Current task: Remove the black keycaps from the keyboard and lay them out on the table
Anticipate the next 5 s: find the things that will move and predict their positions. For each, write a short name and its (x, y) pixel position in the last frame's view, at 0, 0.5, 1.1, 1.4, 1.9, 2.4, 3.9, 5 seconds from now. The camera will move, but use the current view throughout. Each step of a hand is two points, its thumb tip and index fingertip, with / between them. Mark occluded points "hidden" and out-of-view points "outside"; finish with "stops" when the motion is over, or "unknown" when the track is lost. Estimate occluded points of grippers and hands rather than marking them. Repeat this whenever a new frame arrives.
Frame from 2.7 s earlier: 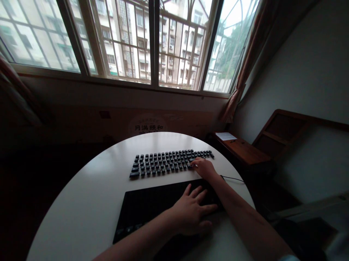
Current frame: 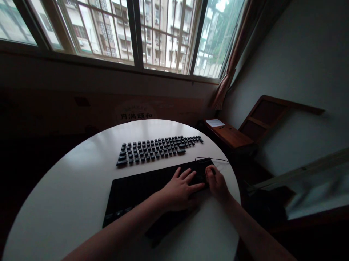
wire keycap puller: (210, 174) (212, 187) (205, 186) (205, 187) (197, 177) hidden (230, 165) (217, 171)
small black keycap: hidden (196, 175) (188, 174) (190, 175) (188, 173) (188, 147) (187, 151) (187, 151)
left hand: (198, 204)/(205, 185) (195, 176)/(193, 178) (187, 175)/(188, 178) (187, 175)/(187, 178) (188, 174)/(187, 178) (185, 168)/(188, 179) (198, 190)/(199, 180) (202, 205)/(208, 187)
right hand: (209, 168)/(207, 174) (206, 183)/(203, 187) (202, 186)/(197, 185) (201, 182)/(192, 177) (193, 176)/(187, 173) (190, 149)/(189, 147) (226, 161)/(219, 164) (215, 168)/(212, 173)

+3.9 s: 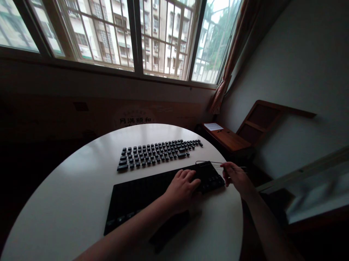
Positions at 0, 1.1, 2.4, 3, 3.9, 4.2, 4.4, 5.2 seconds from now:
wire keycap puller: (230, 167) (218, 174) (221, 175) (212, 198) (212, 189) (206, 188) (207, 185) hidden
small black keycap: hidden hidden hidden (197, 181) (197, 181) (197, 182) (197, 178) (191, 153)
left hand: (200, 193)/(200, 183) (204, 209)/(210, 190) (203, 208)/(210, 191) (198, 186)/(197, 188) (196, 184)/(195, 187) (197, 183)/(196, 186) (196, 182)/(196, 185) (197, 183)/(198, 179)
right hand: (227, 163)/(220, 166) (216, 171)/(213, 176) (219, 172)/(215, 176) (208, 195)/(207, 200) (212, 186)/(204, 186) (201, 187)/(196, 183) (200, 184)/(195, 180) (193, 154)/(191, 153)

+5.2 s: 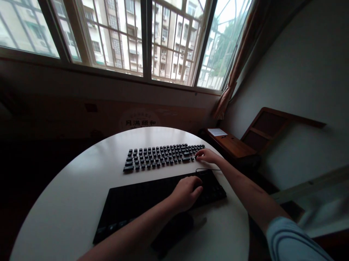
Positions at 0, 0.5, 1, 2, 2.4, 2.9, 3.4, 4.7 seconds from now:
wire keycap puller: hidden hidden (228, 174) (223, 178) (221, 180) (225, 181) (228, 187) (208, 184)
small black keycap: hidden hidden hidden hidden hidden hidden (213, 186) (202, 182)
left hand: (202, 188)/(202, 185) (202, 189)/(203, 184) (203, 194)/(204, 191) (203, 195)/(204, 193) (202, 195)/(204, 192) (203, 195)/(204, 192) (205, 191)/(205, 188) (202, 186)/(203, 186)
right hand: (197, 159)/(195, 157) (198, 158)/(196, 155) (231, 163)/(223, 171) unknown

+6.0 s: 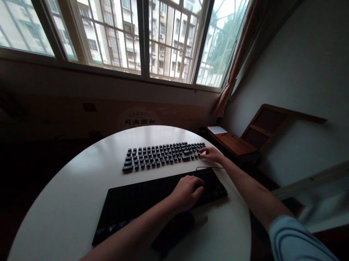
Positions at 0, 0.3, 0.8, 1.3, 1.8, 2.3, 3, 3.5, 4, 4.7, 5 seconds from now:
wire keycap puller: hidden hidden (238, 174) (227, 176) (225, 176) (225, 177) (228, 179) (234, 184) (220, 198) (223, 191) (211, 188)
small black keycap: hidden hidden hidden hidden hidden hidden hidden (218, 184) (203, 184) stops
left hand: (203, 189)/(205, 186) (203, 191)/(205, 188) (203, 196)/(207, 193) (203, 197)/(207, 195) (204, 199)/(207, 196) (203, 199)/(207, 196) (203, 198)/(207, 196) (206, 194)/(207, 189) (205, 189)/(205, 188) (202, 185)/(204, 187) (202, 186)/(204, 187)
right hand: (200, 156)/(199, 153) (216, 144)/(209, 148) (230, 170)/(225, 173) (222, 174)/(219, 177) (219, 173)/(220, 178) (219, 176)/(218, 181) (222, 178)/(221, 183) (227, 179)/(225, 184) (214, 196)/(213, 202) (220, 186)/(212, 185) (208, 188)/(201, 181)

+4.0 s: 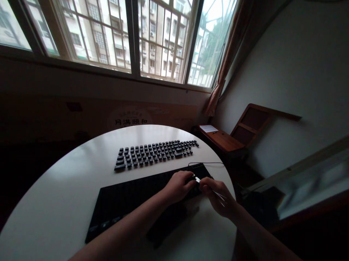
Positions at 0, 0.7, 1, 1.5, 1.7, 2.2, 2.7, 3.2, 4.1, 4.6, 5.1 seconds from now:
wire keycap puller: (209, 188) (212, 182) (201, 181) hidden hidden hidden hidden (226, 174) (221, 177) (216, 179) (222, 178)
small black keycap: (194, 177) (194, 178) (194, 176) (198, 152) (195, 152) stops
left hand: (196, 182)/(196, 181) (194, 179)/(195, 181) (194, 179)/(195, 181) (195, 179)/(197, 179) (195, 182)/(197, 181) (196, 185)/(197, 183) (196, 186)/(198, 186) (195, 186)/(198, 187) (194, 192)/(198, 186) stops
right hand: (204, 187)/(203, 193) (209, 177)/(203, 177) (199, 181)/(193, 175) (198, 156)/(197, 154) (196, 153)/(195, 152) (195, 154)/(193, 152) (209, 143)/(203, 145) (221, 172)/(219, 171) (218, 172)/(218, 176) (213, 176)/(214, 180) (218, 175)/(218, 179)

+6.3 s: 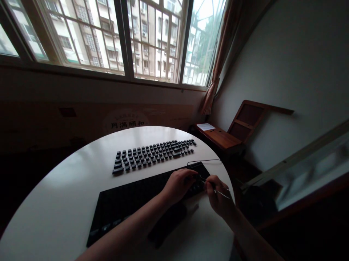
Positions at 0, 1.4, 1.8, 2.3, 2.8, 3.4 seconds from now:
wire keycap puller: (213, 188) hidden hidden hidden hidden (249, 177)
black keyboard: (155, 199) (155, 199) (155, 199) (155, 199) (155, 199) (163, 194)
black keycap: (198, 176) (196, 148) stops
left hand: (194, 180)/(198, 175) (189, 175)/(192, 170) (188, 175)/(191, 170) (188, 175)/(191, 170) (188, 176)/(192, 173) (166, 185)/(175, 182)
right hand: (208, 184)/(207, 189) (198, 151)/(197, 149) (196, 152)/(196, 150) (196, 152)/(196, 150) (206, 149)/(205, 151) (245, 175)/(238, 178)

